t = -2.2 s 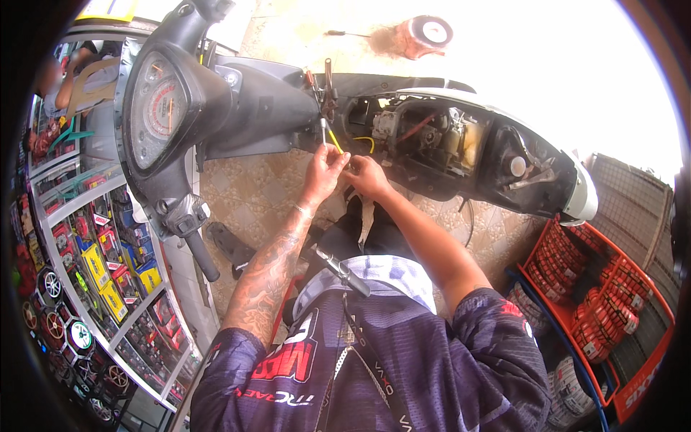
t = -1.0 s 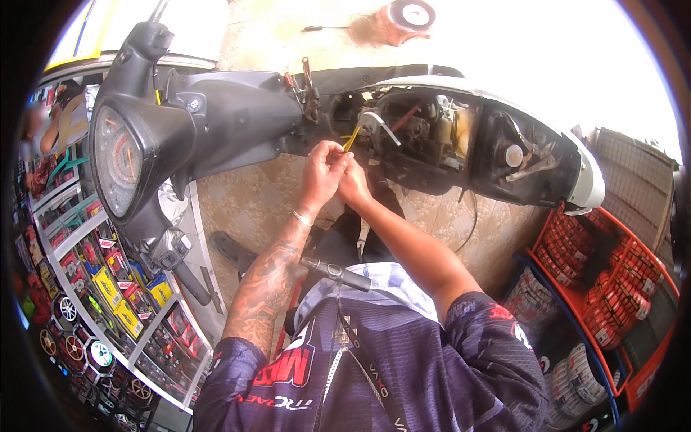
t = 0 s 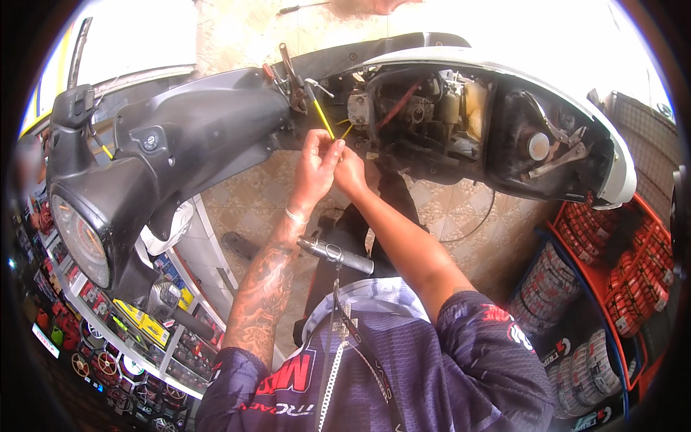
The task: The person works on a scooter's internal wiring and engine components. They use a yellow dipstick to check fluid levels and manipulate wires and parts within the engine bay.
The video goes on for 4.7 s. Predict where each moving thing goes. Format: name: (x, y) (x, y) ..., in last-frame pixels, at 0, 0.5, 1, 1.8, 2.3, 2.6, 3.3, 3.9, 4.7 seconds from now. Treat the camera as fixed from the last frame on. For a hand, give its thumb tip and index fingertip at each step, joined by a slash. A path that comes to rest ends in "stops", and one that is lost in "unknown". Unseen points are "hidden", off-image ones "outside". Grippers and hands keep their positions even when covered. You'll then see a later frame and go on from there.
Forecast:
yellow cable with bent metal end: (324, 120) (345, 106) (337, 115) (328, 145) (333, 161) (333, 160) (324, 157) (317, 144) (342, 152)
left hand: (340, 143)/(332, 142) (341, 128)/(332, 127) (332, 134)/(324, 135) (317, 166)/(311, 170) (321, 176)/(313, 179) (323, 172)/(314, 175) (317, 160)/(310, 164) (311, 147)/(303, 150) (317, 144)/(309, 147)
right hand: (325, 153)/(329, 152) (307, 151)/(308, 142) (300, 184)/(298, 177) (383, 202)/(386, 194) (396, 211)/(400, 201) (390, 210)/(393, 199) (330, 153)/(333, 148) (326, 143)/(327, 141) (338, 130)/(339, 128)

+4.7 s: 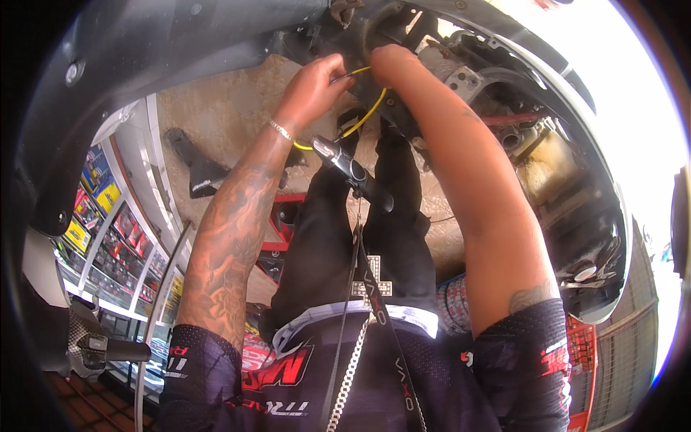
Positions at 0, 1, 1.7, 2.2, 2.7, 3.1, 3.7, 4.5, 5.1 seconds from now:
left hand: (351, 82)/(336, 80) (361, 75)/(345, 74) (369, 88)/(354, 81) (369, 86)/(358, 78) (376, 69)/(368, 62) (375, 78)/(370, 69) (372, 56)/(360, 52) (374, 70)/(360, 67) (385, 84)/(374, 73)
right hand: (380, 72)/(380, 69) (389, 73)/(392, 71) (399, 88)/(399, 87) (399, 90)/(398, 83) (411, 88)/(410, 82) (413, 94)/(410, 88) (382, 60)/(406, 58) (397, 89)/(408, 81) (413, 92)/(405, 78)

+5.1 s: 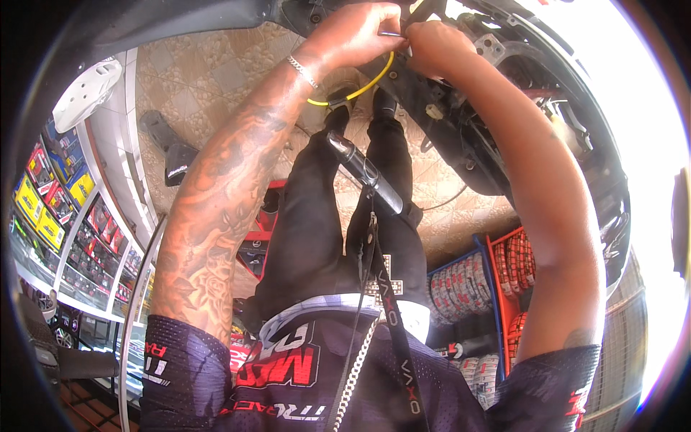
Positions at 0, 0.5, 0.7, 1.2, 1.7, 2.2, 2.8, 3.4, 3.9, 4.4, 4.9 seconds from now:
yellow cable with bent metal end: (382, 72) (376, 78) (377, 75) (374, 79) (368, 87) (356, 99) (365, 101) (406, 78) (409, 80) (422, 101) (437, 107)
left hand: (403, 46)/(391, 35) (408, 58)/(388, 50) (407, 54)/(386, 47) (417, 58)/(398, 48) (417, 65)/(400, 55) (414, 73)/(405, 63) (411, 73)/(396, 66) (402, 80)/(384, 76) (403, 82)/(387, 78) (410, 107)/(402, 96) (415, 105)/(407, 94)
right hand: (426, 60)/(417, 47) (436, 69)/(421, 62) (428, 70)/(418, 61) (434, 63)/(425, 51) (444, 73)/(427, 58) (446, 86)/(416, 72) (452, 95)/(440, 82) (457, 132)/(471, 134) (456, 115)/(466, 129) (479, 141)/(485, 152) (479, 149)/(488, 145)

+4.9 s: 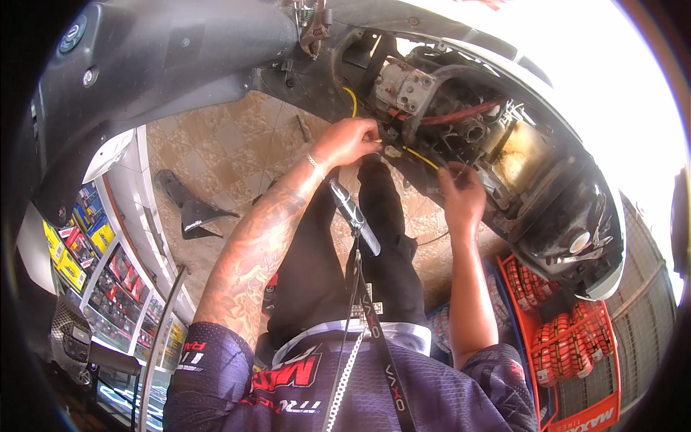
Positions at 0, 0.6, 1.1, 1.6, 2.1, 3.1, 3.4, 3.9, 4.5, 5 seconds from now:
left hand: (378, 149)/(371, 140) (381, 147)/(372, 140) (380, 145)/(373, 138) (385, 136)/(380, 128) (385, 132)/(385, 124) (386, 128)/(383, 119) (388, 126)/(382, 119) (391, 124)/(385, 116) (391, 117)/(392, 113) (394, 121)/(398, 109)
right hand: (441, 176)/(451, 169) (436, 170)/(452, 172) (424, 163)/(442, 148) (423, 171)/(437, 164) (419, 174)/(433, 170) (419, 171)/(436, 175) (417, 174)/(432, 185) stops

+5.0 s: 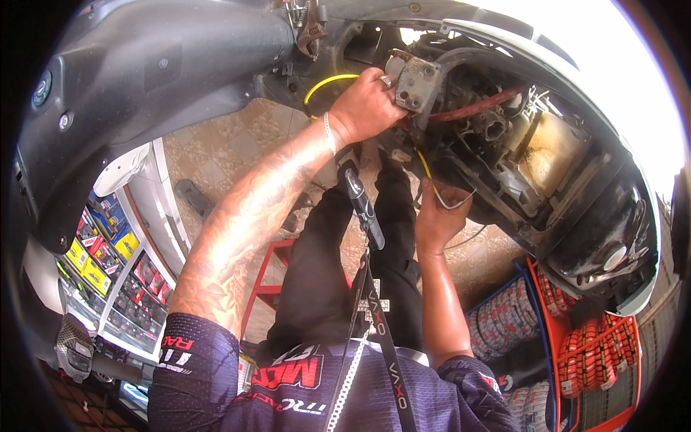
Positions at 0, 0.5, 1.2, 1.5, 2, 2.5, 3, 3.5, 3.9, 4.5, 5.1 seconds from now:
yellow cable with bent metal end: (416, 147) (415, 146) (415, 148) (414, 149) (414, 150) (417, 152) (418, 152) (416, 153) (420, 156) (422, 162) (419, 168)
left hand: (402, 121)/(406, 107) (402, 122)/(396, 110) (397, 133)/(399, 122) (396, 134)/(397, 124) (396, 133)/(396, 126) (395, 130)/(398, 123) (386, 127)/(398, 123) (391, 130)/(384, 115) (384, 127)/(379, 118) (385, 127)/(384, 122) (379, 130)/(377, 126)
right hand: (428, 180)/(445, 194) (431, 179)/(449, 193) (429, 181)/(449, 190) (428, 181)/(448, 192) (430, 180)/(448, 193) (437, 185)/(454, 198) (442, 189)/(458, 201) (439, 196)/(453, 208) (448, 197)/(464, 211) (451, 200)/(464, 211) (428, 168)/(432, 157)

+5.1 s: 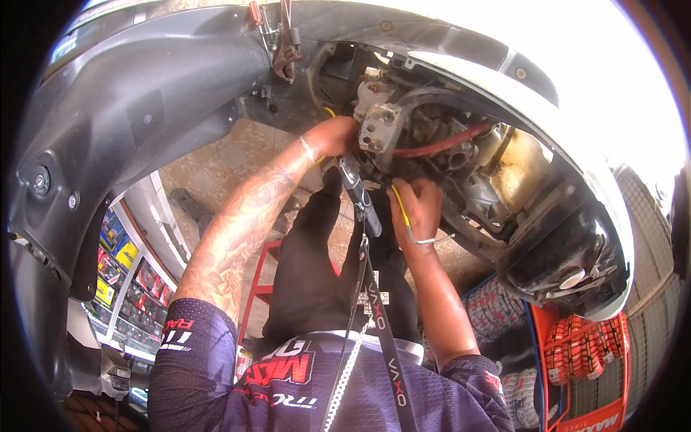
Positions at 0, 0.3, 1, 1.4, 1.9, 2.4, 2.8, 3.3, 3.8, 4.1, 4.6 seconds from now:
yellow cable with bent metal end: (393, 186) (396, 183) (397, 185) (407, 190) (404, 186) (396, 182) (396, 180) (407, 184) (419, 188) stops
left hand: (356, 146)/(355, 141) (360, 147)/(359, 141) (364, 150)/(364, 146) (369, 155)/(368, 149) (364, 159)/(358, 150) (360, 159)/(362, 147) (365, 160)/(360, 150) (368, 162)/(361, 152) (367, 163)/(362, 151) (359, 159)/(360, 149) (356, 154)/(353, 144)
right hand: (397, 192)/(401, 183) (395, 185)/(400, 180) (401, 188)/(406, 186) (415, 197)/(421, 195) (408, 195)/(417, 188) (393, 185)/(402, 180) (398, 185)/(409, 182) (413, 190)/(426, 191) (447, 205)/(459, 209) stops

